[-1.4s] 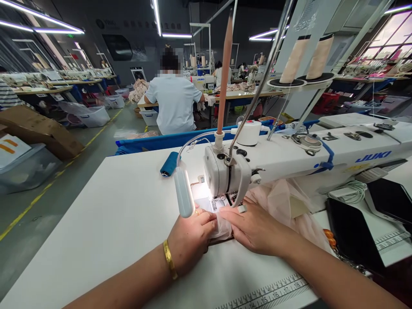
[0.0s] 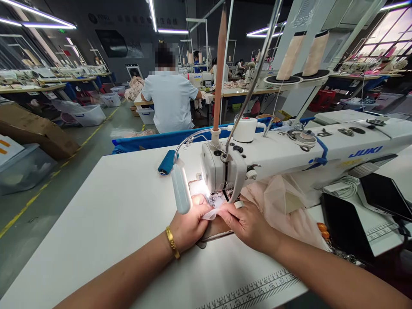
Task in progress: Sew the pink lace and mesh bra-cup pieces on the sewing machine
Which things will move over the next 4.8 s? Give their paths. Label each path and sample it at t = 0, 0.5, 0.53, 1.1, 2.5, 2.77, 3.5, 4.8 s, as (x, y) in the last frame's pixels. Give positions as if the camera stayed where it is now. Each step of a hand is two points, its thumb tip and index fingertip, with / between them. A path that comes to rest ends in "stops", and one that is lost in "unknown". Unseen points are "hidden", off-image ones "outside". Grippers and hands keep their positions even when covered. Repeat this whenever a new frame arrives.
sheer pink mesh bra-cup piece: (214, 211) (213, 212) (213, 212) (213, 210) (216, 222) (219, 220) (214, 233) (217, 219)
left hand: (209, 212)/(209, 222) (208, 215)/(207, 224) (208, 215)/(206, 224) (210, 216)/(207, 223) (216, 235)/(213, 230) (214, 239)/(215, 234) (209, 243)/(207, 245) (207, 221)/(217, 222)

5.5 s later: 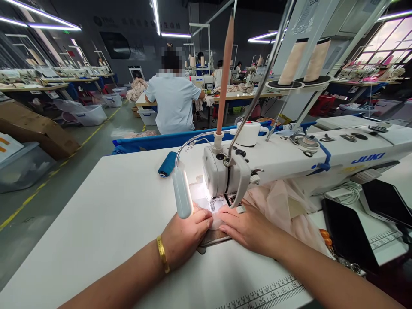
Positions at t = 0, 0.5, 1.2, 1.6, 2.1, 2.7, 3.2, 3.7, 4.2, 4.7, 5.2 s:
sheer pink mesh bra-cup piece: (216, 219) (215, 214) (214, 213) (207, 217) (218, 228) (219, 226) (217, 225) (218, 213) (219, 224) (219, 221) (216, 219)
left hand: (207, 221)/(214, 226) (209, 216)/(213, 216) (208, 214)/(211, 215) (214, 233)/(198, 229) (215, 246)/(211, 239) (217, 242)/(218, 232) (214, 241)/(213, 234) (220, 225)/(213, 228) (215, 237)/(220, 244) (212, 227)/(219, 230) (211, 227)/(218, 229)
right hand: (221, 225)/(225, 226) (221, 219)/(220, 216) (222, 219)/(217, 211) (226, 224)/(215, 219) (230, 226)/(227, 233) (234, 221)/(223, 224) (232, 230)/(220, 229) (223, 218)/(227, 229) (237, 234)/(235, 240) (235, 225)/(227, 226) (233, 229)/(221, 230)

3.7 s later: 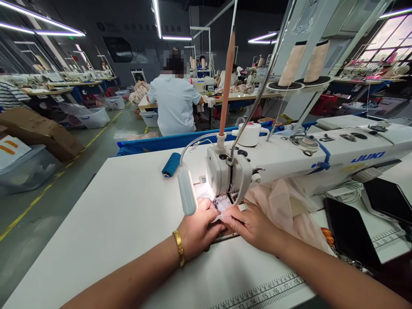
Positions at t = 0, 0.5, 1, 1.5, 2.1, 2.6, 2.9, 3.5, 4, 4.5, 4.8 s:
sheer pink mesh bra-cup piece: (221, 211) (222, 222) (222, 219) (219, 217) (217, 207) (207, 209) (183, 235) (193, 252) (208, 239) stops
left hand: (223, 223)/(217, 225) (218, 234)/(223, 241) (216, 225)/(222, 228) (214, 224)/(221, 227) (212, 213)/(216, 212) (205, 223)/(196, 224) (180, 215)/(186, 222) (183, 226)/(187, 230) (211, 218)/(206, 229) (216, 220)/(206, 236) (216, 222)/(205, 237)
right hand: (226, 216)/(230, 226) (240, 232)/(237, 237) (237, 223)/(230, 224) (236, 226)/(224, 227) (235, 214)/(221, 209) (233, 226)/(219, 228) (209, 245)/(198, 250) (217, 243)/(215, 251) (220, 225)/(218, 221) (217, 222)/(218, 223) (220, 220)/(222, 225)

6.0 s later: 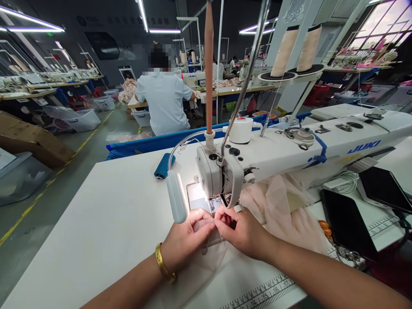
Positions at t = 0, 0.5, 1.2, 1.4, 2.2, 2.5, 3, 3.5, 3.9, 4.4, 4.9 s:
sheer pink mesh bra-cup piece: (210, 245) (210, 247) (210, 247) (209, 248) (216, 241) (217, 242) (216, 232) (215, 229) (214, 229) (213, 213) (216, 226)
left hand: (216, 224)/(212, 229) (215, 227)/(216, 222) (216, 223)/(214, 224) (217, 224)/(212, 228) (210, 222)/(214, 226) (210, 227)/(217, 230) (208, 223)/(215, 225) (208, 218)/(215, 218) (219, 254)/(214, 235) (204, 219)/(211, 218) (205, 230)/(211, 240)
right hand: (218, 221)/(220, 227) (219, 220)/(220, 229) (218, 220)/(218, 227) (218, 221)/(218, 227) (221, 215)/(221, 220) (223, 217)/(221, 223) (227, 213)/(221, 221) (229, 211)/(219, 216) (226, 225)/(223, 232) (222, 210)/(222, 221) (225, 227)/(229, 236)

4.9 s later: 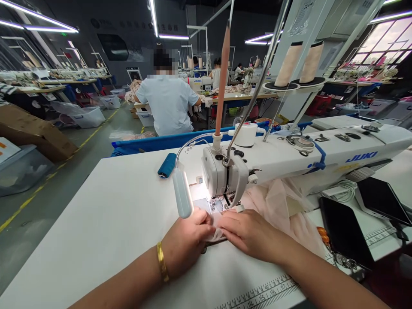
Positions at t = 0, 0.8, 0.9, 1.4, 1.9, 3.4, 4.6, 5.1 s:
sheer pink mesh bra-cup piece: (216, 225) (216, 220) (216, 220) (215, 213) (212, 213) (218, 222) (213, 208) (205, 206)
left hand: (205, 228)/(211, 238) (207, 225)/(219, 226) (206, 225)/(218, 226) (207, 218)/(215, 219) (210, 220)/(213, 217) (213, 236)/(219, 231) (207, 218)/(213, 216) (203, 194)/(200, 198)
right hand: (225, 227)/(229, 236) (232, 221)/(221, 223) (232, 221)/(222, 224) (231, 216)/(221, 219) (231, 213)/(219, 212) (231, 224)/(228, 231) (232, 216)/(221, 218) (233, 212)/(216, 209)

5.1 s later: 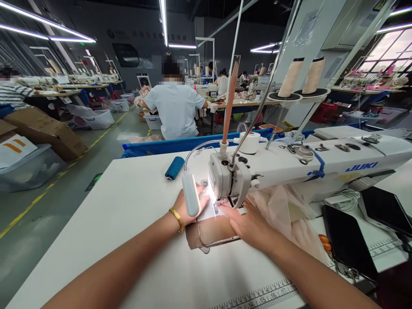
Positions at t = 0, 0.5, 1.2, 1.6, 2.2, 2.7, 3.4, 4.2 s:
sheer pink mesh bra-cup piece: (209, 209) (192, 214) (177, 209) (140, 273) outside outside outside outside
teal thread spool: (174, 168) (174, 168) (172, 170) (135, 217) (116, 221) (122, 172) (109, 175) (109, 175)
left hand: (208, 196)/(205, 201) (195, 193)/(188, 195) (176, 182)/(174, 179) (134, 227)/(137, 229) outside outside (96, 263)/(107, 266) (96, 242)/(101, 246)
right hand: (236, 216)/(220, 212) (234, 221)/(216, 211) (231, 222)/(219, 225) (186, 250)/(176, 258) (138, 223)/(121, 209) (119, 180)/(129, 166) (141, 192)/(137, 191) (115, 251)/(112, 229)

